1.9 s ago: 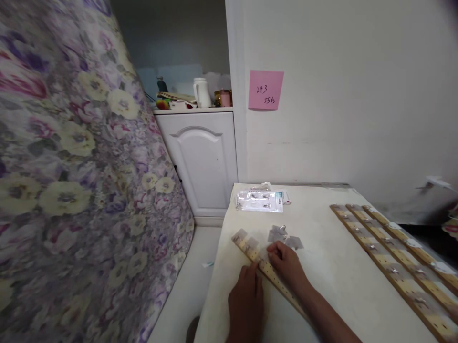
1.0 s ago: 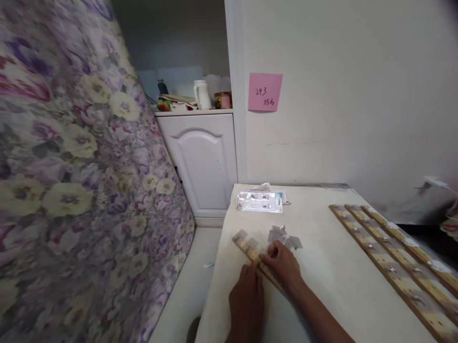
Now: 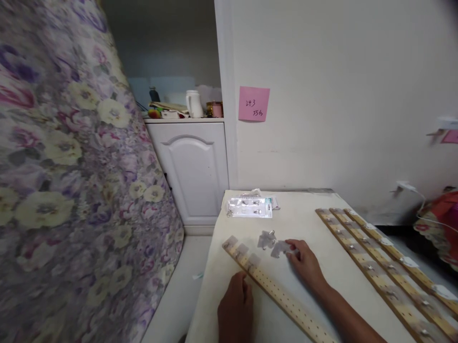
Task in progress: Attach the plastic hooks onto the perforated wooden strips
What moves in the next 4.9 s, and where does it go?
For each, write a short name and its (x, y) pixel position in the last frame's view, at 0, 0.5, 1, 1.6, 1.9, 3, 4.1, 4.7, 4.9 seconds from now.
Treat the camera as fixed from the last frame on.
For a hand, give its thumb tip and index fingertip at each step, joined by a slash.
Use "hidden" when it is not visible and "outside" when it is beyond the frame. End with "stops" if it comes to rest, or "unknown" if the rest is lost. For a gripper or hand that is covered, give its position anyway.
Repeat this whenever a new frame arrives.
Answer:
clear plastic adhesive hook: (286, 248) (296, 244) (269, 269) stops
left hand: (247, 286)/(247, 277) (249, 287)/(250, 278) (263, 295)/(263, 287) (261, 289)/(266, 292) (261, 287)/(267, 288) (259, 289)/(262, 288) (260, 286)/(263, 285) (261, 284)/(266, 282) (261, 284)/(265, 281)
right hand: (291, 254)/(287, 243) (302, 245)/(303, 248) (273, 271)/(278, 275) (274, 273)/(271, 267) (277, 276)/(272, 266) stops

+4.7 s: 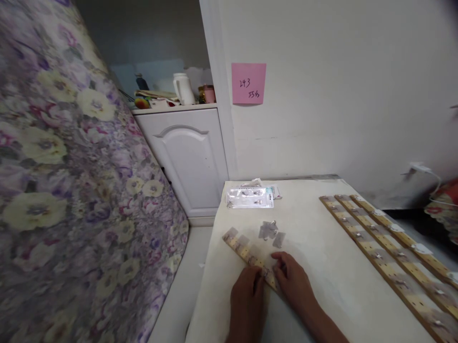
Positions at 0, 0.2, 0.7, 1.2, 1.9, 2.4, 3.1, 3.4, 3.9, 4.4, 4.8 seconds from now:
clear plastic adhesive hook: (279, 239) (279, 239) (279, 239) (279, 239) (279, 239) (279, 239) (279, 239) (279, 239) (278, 240) (287, 242) (296, 246)
left hand: (261, 277)/(266, 275) (261, 276)/(265, 273) (261, 275)/(266, 274) (262, 275)/(267, 277) (259, 283)/(267, 273) (258, 282)/(267, 280) (258, 283)/(266, 275) (257, 284)/(263, 273) (258, 287)/(264, 276) (265, 289)/(272, 283) (280, 293)/(285, 291)
right hand: (278, 268)/(273, 257) (278, 268)/(273, 257) (272, 269)/(273, 259) (273, 269)/(274, 258) (272, 270)/(273, 259) (272, 270)/(272, 261) (270, 266)/(272, 260) (278, 259)/(278, 260) (287, 239)/(282, 233) (295, 241)/(296, 245) (300, 251)/(302, 253)

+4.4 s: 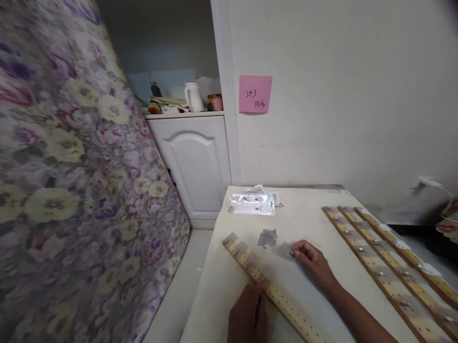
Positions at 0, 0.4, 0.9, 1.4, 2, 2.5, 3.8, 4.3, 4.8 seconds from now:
clear plastic adhesive hook: (286, 252) (295, 255) (289, 285) (288, 292) stops
left hand: (262, 298)/(269, 293) (276, 303)/(281, 301) (294, 303)/(290, 299) (283, 305)/(284, 311) (282, 307)/(286, 308) (280, 313)/(280, 313) stops
right hand: (295, 250)/(295, 255) (299, 261)/(300, 263) (291, 295)/(293, 289) (293, 308)/(294, 297) (295, 294)/(300, 295) (295, 293)/(300, 296) (294, 293)/(302, 296) (293, 293)/(302, 295) (293, 294)/(298, 298)

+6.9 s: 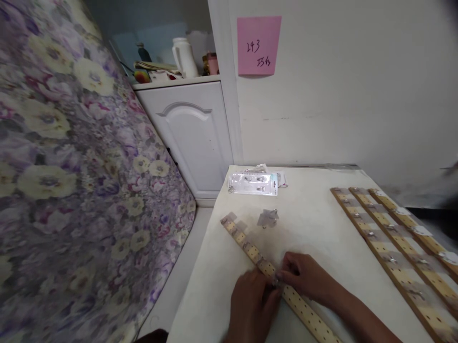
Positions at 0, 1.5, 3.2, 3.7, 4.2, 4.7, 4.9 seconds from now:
perforated wooden strip: (270, 272) (279, 286) (262, 268) stops
clear plastic adhesive hook: (278, 273) (259, 252) stops
clear plastic adhesive hook: hidden hidden (266, 221) (267, 219) (282, 233) (291, 249) (299, 245)
clear plastic adhesive hook: hidden hidden (260, 220) (260, 220) (275, 234) (283, 252) (288, 253)
left hand: (276, 289)/(273, 294) (259, 289)/(260, 295) (250, 288)/(253, 296) (252, 282)/(255, 287) unknown
right hand: (281, 274)/(290, 278) (304, 312)/(309, 303) (286, 258)/(285, 260) (275, 221)/(275, 223) (287, 231)/(290, 238) (301, 247)/(304, 254) (309, 248)/(309, 253)

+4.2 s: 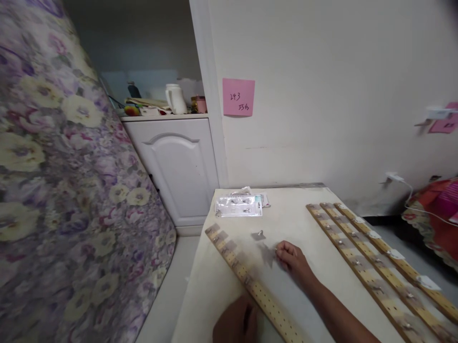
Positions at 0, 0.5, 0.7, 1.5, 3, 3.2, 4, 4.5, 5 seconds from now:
clear plastic adhesive hook: (271, 252) (280, 266) (286, 261) (264, 301) (261, 311) (262, 310) (263, 299) (266, 293) (267, 292)
clear plastic adhesive hook: (266, 255) (274, 272) (279, 269) stops
right hand: (276, 250)/(279, 257) (289, 263)/(293, 271) (295, 262)/(296, 268) (278, 308)/(281, 313) (270, 320)/(268, 313) (272, 315)/(269, 312) (273, 300)/(271, 296) (277, 286)/(272, 286) (279, 283)/(273, 286)

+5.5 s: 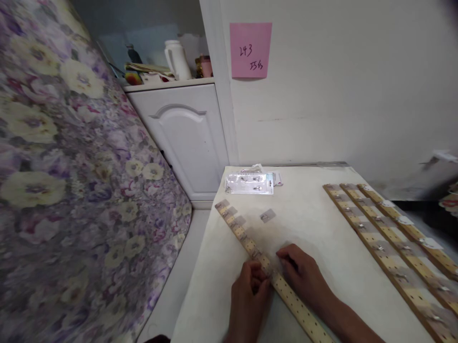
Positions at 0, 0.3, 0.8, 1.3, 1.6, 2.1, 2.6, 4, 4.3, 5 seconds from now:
left hand: (268, 279)/(264, 269) (268, 280)/(264, 270) (268, 280)/(264, 268) (268, 279)/(269, 274) stops
right hand: (285, 259)/(279, 260) (285, 261)/(279, 262) (284, 263)/(278, 263) (284, 264)/(277, 262) (284, 264)/(275, 262) (279, 271)/(269, 272) (276, 269)/(273, 276) (297, 247)/(292, 240) (279, 275)/(271, 276) (276, 273)/(271, 276)

